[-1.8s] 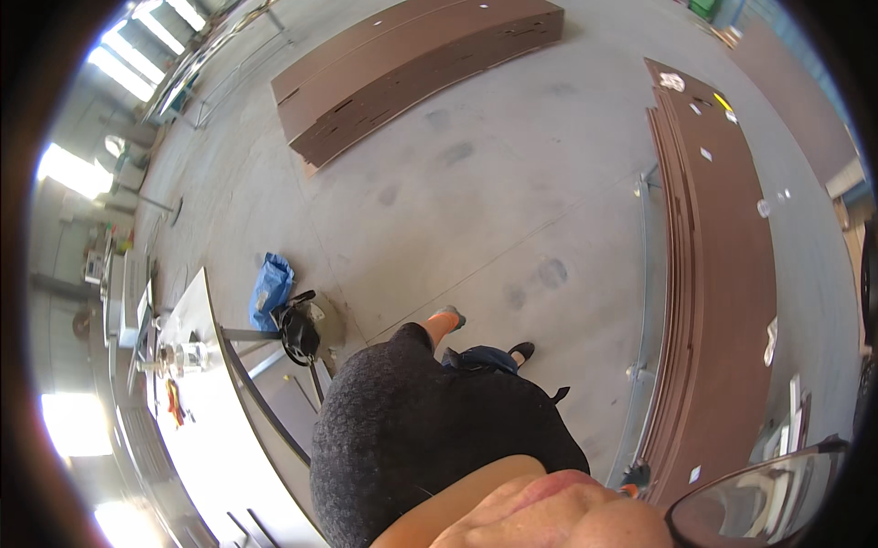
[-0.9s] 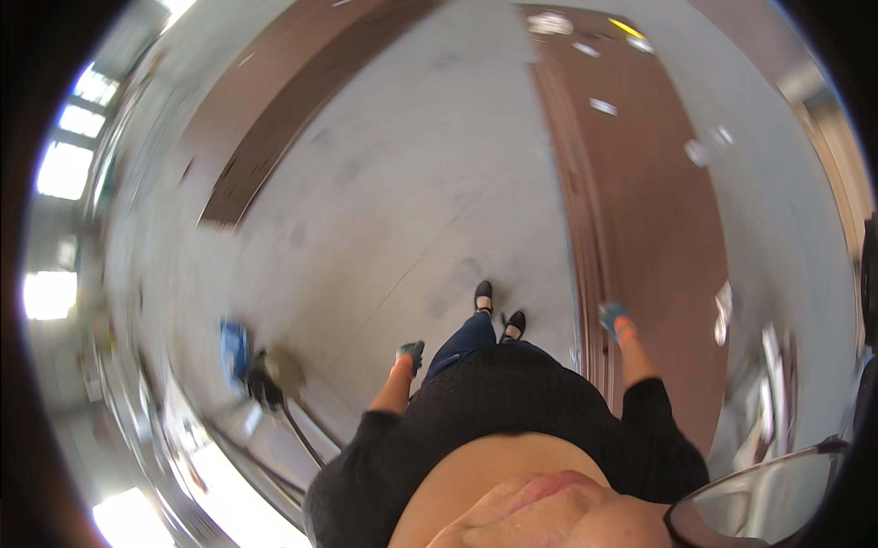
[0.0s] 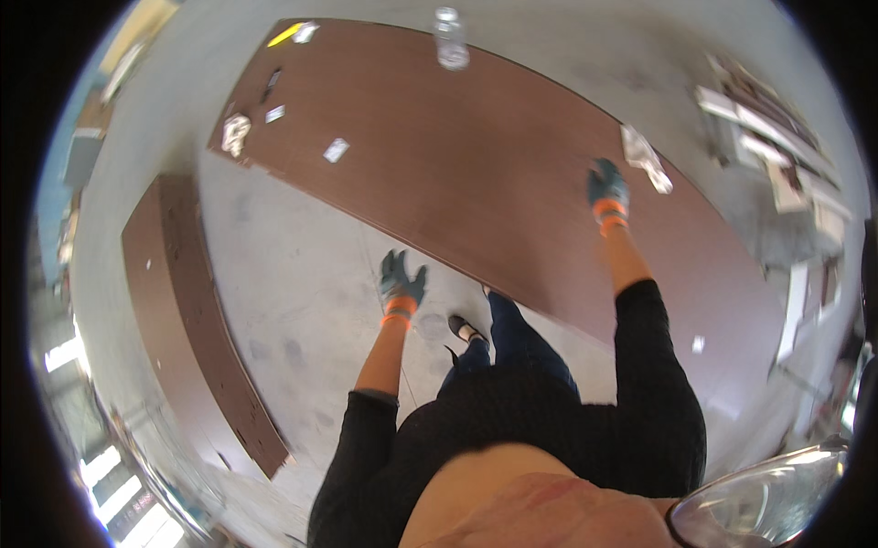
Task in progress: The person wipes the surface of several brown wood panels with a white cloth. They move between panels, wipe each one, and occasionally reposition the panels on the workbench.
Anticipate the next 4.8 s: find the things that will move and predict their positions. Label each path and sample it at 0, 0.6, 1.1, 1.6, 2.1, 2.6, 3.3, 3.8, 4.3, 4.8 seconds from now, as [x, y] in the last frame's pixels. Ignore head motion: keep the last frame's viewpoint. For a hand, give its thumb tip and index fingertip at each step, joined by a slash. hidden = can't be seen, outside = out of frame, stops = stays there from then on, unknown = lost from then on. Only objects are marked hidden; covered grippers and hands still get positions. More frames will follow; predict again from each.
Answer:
white cloth: [645, 158] [643, 147] [517, 226] [558, 349] [624, 451] [661, 472] [677, 489] [683, 525] [687, 534] outside
left hand: [426, 268]/[404, 250] [467, 246]/[429, 210] [458, 243]/[423, 204] [431, 238]/[420, 223] [573, 384]/[579, 376] [622, 413]/[618, 407] [651, 442]/[649, 432] [665, 469]/[655, 475] [669, 494]/[663, 495] [641, 515]/[640, 510]
right hand: [597, 172]/[603, 163] [627, 156]/[642, 146] [514, 256]/[509, 233] [558, 330]/[557, 322] [611, 393]/[609, 380] [645, 438]/[640, 430] [651, 470]/[649, 465] [664, 495]/[670, 491] [672, 499]/[674, 498] [646, 526]/[646, 524]

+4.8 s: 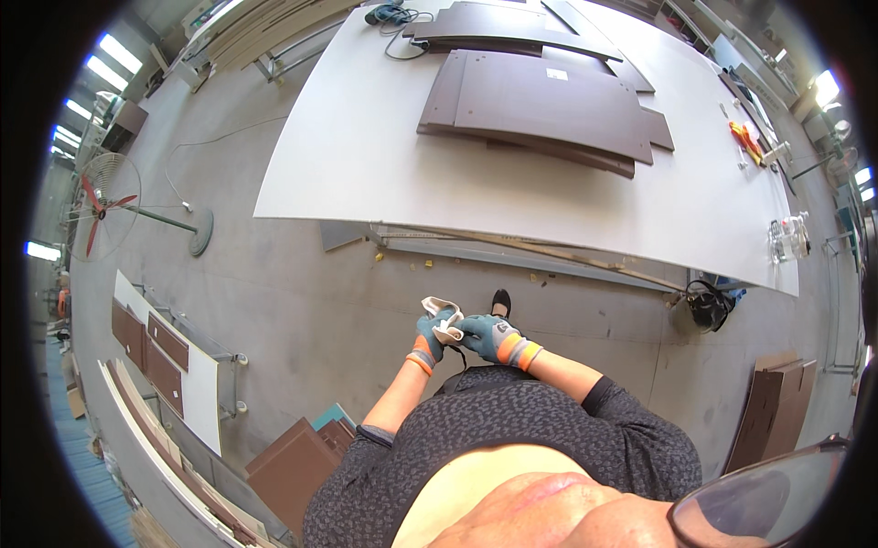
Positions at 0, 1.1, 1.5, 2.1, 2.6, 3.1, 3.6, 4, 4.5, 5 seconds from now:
white cloth: [443, 319] [449, 95] [438, 97] [389, 122] [376, 126] [364, 146] [367, 166] [372, 180] [382, 147] [400, 128]
stack of short brown panels: [532, 107] [532, 107] [532, 107] [526, 121] [515, 132] [512, 137] [511, 140] [512, 140] [512, 122] [521, 110]
left hand: [456, 318]/[452, 312] [452, 86]/[449, 85] [439, 83]/[435, 86] [400, 107]/[398, 117] [389, 110]/[397, 119] [374, 125]/[381, 133] [376, 150]/[386, 153] [374, 161]/[385, 166] [390, 131]/[399, 138] [408, 116]/[410, 127]
right hand: [461, 340]/[456, 332] [585, 154]/[582, 149] [658, 143]/[655, 148] [634, 119]/[612, 128] [610, 146]/[602, 152] [614, 151]/[602, 157] [614, 132]/[597, 142] [604, 125]/[590, 136] [613, 117]/[598, 129] [624, 111]/[611, 125]

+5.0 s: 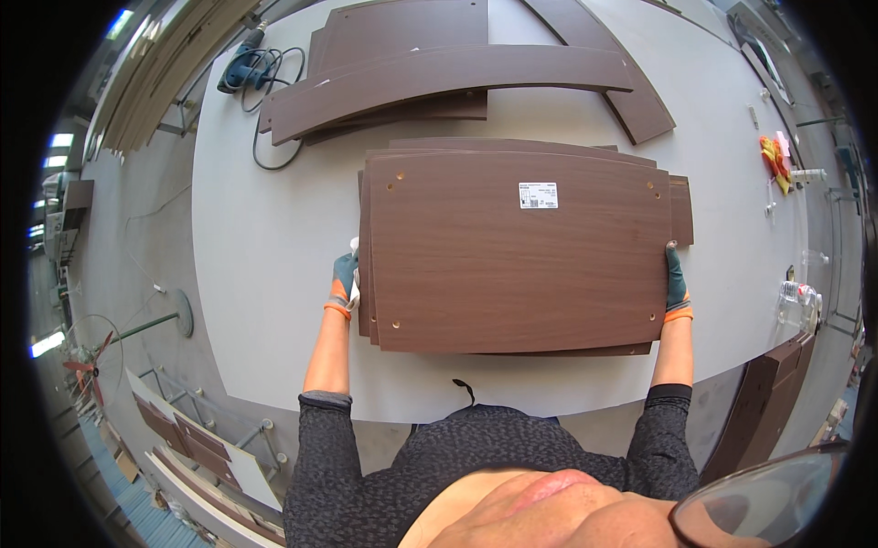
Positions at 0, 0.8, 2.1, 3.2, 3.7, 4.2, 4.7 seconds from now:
white cloth: [354, 271] [341, 268] [341, 270] [327, 250] [443, 440] [484, 487] [446, 524]
stack of short brown panels: [516, 249] [454, 253] stops
long narrow brown panel: [446, 71] [446, 71] [381, 25] [349, 110] [349, 110] hidden hidden
left hand: [358, 247]/[366, 260] [334, 246]/[335, 258] [334, 249]/[334, 261] [324, 240]/[339, 249] [425, 439]/[431, 435] [474, 492]/[478, 488] [447, 533]/[451, 525]
right hand: [670, 241]/[645, 238] [433, 122]/[405, 74] [431, 38]/[373, 14] [404, 96]/[385, 65] [366, 333]/[334, 323] [386, 478]/[372, 470] [388, 512]/[382, 509]

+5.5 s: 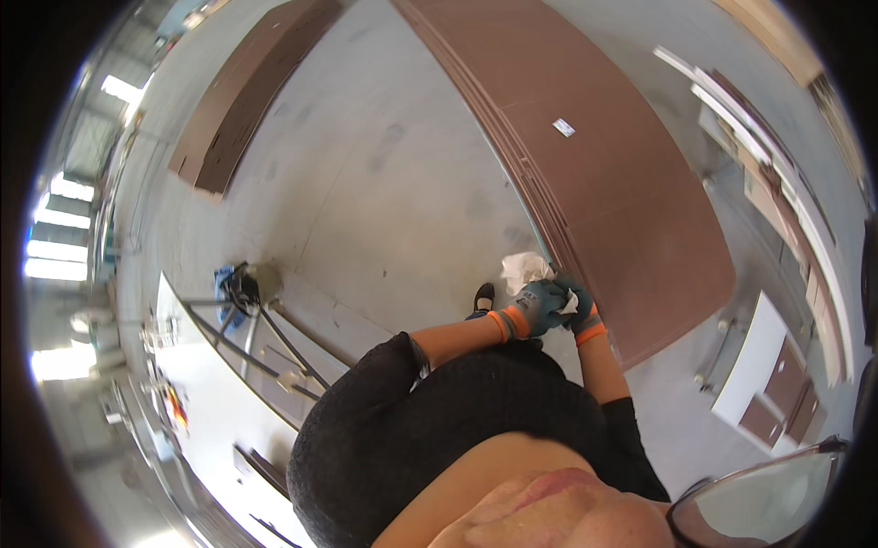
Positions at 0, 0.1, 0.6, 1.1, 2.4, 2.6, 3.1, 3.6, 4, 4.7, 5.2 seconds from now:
white cloth: [527, 273] [536, 263] [629, 265] [628, 238] [708, 311] [695, 314] [645, 185] [707, 369] [693, 245] [722, 304] [631, 300]
left hand: [560, 321]/[568, 309] [556, 318]/[566, 308] [555, 252]/[554, 244] [589, 192]/[584, 175] [577, 189]/[579, 175] stops
right hand: [559, 280]/[546, 271] [554, 284]/[552, 270] [608, 283]/[619, 267] [602, 262]/[612, 243] [721, 288]/[727, 293] [722, 302]/[722, 309] [658, 200]/[650, 196] [721, 357]/[722, 356] [670, 223]/[678, 216] [707, 279]/[716, 275] [604, 305]/[619, 295]

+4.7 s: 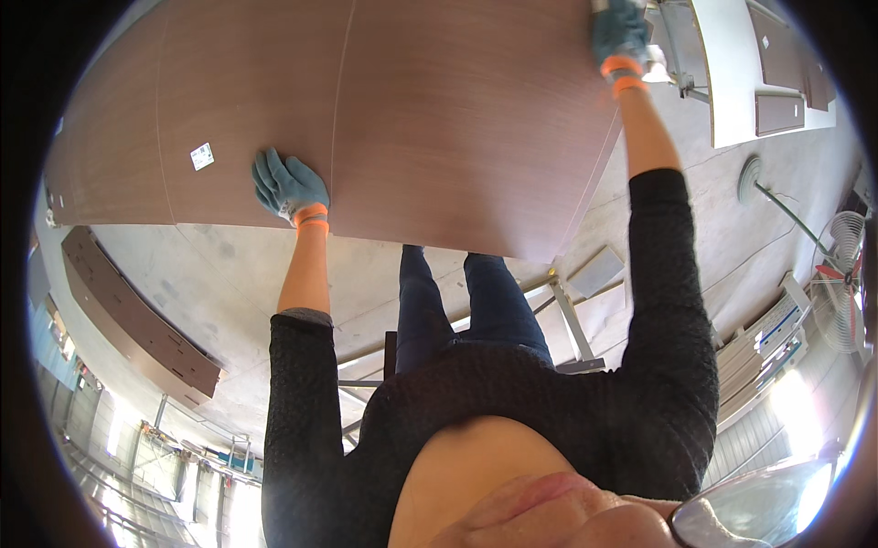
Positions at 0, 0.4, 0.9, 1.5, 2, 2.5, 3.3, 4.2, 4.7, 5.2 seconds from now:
white cloth: [642, 49] [498, 168] [491, 205] [516, 123] [399, 183] [701, 174] [270, 162] outside [305, 65] [206, 218]
left hand: [293, 156]/[274, 145] [291, 158]/[270, 149] [291, 154]/[270, 144] [290, 156]/[268, 146] [289, 155]/[270, 146] [295, 157]/[276, 148] [209, 211]/[201, 200] [210, 198]/[187, 202] [148, 277]/[144, 274] [179, 239]/[188, 241]
right hand: [587, 26]/[596, 8] [472, 211]/[477, 184] [492, 250]/[494, 226] [472, 161]/[470, 142] [413, 207]/[397, 185] [692, 134]/[686, 147] [270, 199]/[273, 195] outside [241, 286]/[241, 282] [191, 194]/[178, 200]

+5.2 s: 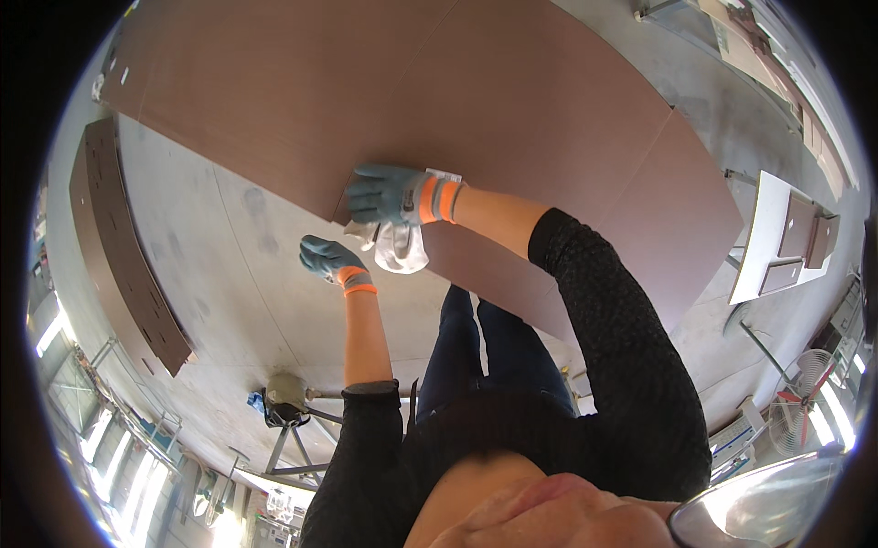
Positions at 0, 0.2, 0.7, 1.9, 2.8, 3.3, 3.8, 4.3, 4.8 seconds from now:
white cloth: [392, 242] [472, 32] [621, 72] [262, 235] [373, 61] outside [320, 181] [432, 109] [423, 122]
left hand: [307, 234]/[305, 239] [324, 208]/[325, 217] [328, 219]/[324, 223] [275, 220]/[282, 207] [232, 117]/[215, 114] [232, 119]/[216, 116] [235, 114]/[220, 111] stops
right hand: [379, 204]/[359, 200] [501, 67]/[495, 51] [585, 40]/[593, 26] [220, 195]/[221, 170] [380, 49]/[372, 41] [405, 1]/outside [299, 204]/[295, 202] [377, 113]/[396, 105] [370, 129]/[384, 125]

